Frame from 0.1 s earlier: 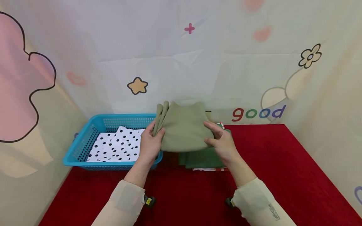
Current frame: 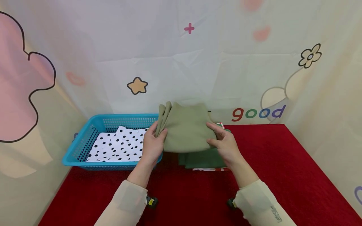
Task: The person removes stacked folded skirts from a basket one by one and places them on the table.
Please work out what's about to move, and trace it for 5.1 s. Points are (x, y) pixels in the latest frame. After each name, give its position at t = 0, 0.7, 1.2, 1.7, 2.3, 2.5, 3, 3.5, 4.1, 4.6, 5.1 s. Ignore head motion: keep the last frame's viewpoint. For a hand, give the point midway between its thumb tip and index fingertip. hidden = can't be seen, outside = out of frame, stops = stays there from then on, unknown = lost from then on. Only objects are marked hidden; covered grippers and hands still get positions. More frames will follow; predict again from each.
light olive green folded skirt: (186, 128) (201, 133) (206, 137) (207, 144) stops
left hand: (168, 122) (182, 125) (187, 131) (185, 138) (184, 141) (183, 140) (186, 136) (180, 130) (156, 128) (140, 130) (127, 131)
right hand: (207, 130) (220, 133) (225, 136) (225, 141) (226, 146) (226, 146) (225, 136) (206, 132) (180, 131) (162, 130) (151, 133)

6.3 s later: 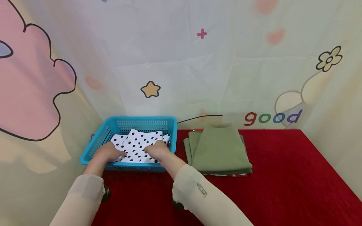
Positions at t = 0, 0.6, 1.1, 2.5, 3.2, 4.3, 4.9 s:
white skirt with black polka dots: (138, 146) (138, 146) (136, 145) (137, 134) (144, 125) (168, 119) (183, 119)
left hand: (126, 150) (123, 148) (120, 142) (117, 129) (123, 122) (146, 115) (160, 115)
right hand: (154, 147) (157, 146) (157, 143) (159, 132) (166, 126) (189, 122) (202, 122)

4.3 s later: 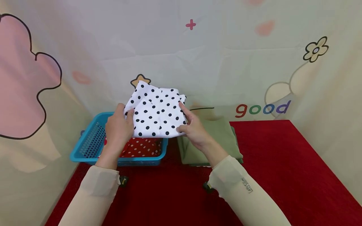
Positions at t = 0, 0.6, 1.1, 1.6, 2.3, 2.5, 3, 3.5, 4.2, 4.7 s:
white skirt with black polka dots: (156, 112) (171, 112) (185, 111) (196, 113) (207, 120) (209, 123) (209, 132) (209, 136) stops
left hand: (136, 110) (150, 110) (164, 109) (175, 111) (187, 116) (190, 119) (189, 128) (187, 132) (185, 136) (188, 134)
right hand: (180, 116) (193, 116) (205, 115) (216, 117) (227, 124) (228, 127) (229, 133) (231, 135) (231, 140) (233, 142)

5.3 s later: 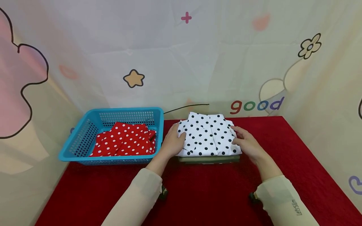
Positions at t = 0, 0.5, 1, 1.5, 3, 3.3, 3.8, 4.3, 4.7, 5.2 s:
left hand: (184, 126) (183, 123) (171, 122) (160, 121) (121, 121) (116, 123) (113, 125) (111, 126) (108, 129) (108, 140)
right hand: (230, 133) (225, 125) (209, 124) (197, 123) (162, 121) (157, 122) (151, 123) (148, 125) (143, 129) (140, 135)

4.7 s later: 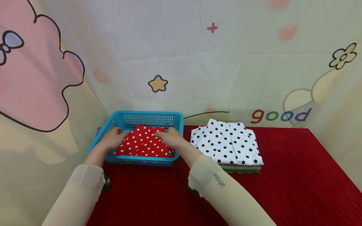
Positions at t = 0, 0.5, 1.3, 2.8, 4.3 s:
red skirt with white polka dots: (144, 142) (143, 142) (142, 141) (137, 137) (153, 121)
left hand: (131, 129) (130, 140) (129, 141) (125, 127) (137, 113)
right hand: (164, 131) (160, 137) (161, 138) (163, 133) (180, 117)

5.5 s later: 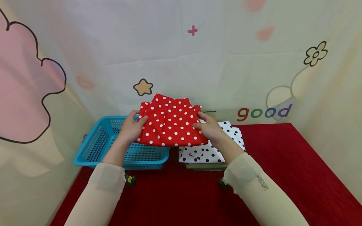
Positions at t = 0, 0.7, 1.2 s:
red skirt with white polka dots: (171, 122) (193, 123) (207, 128)
left hand: (151, 116) (171, 116) (184, 121)
right hand: (196, 117) (216, 118) (229, 121)

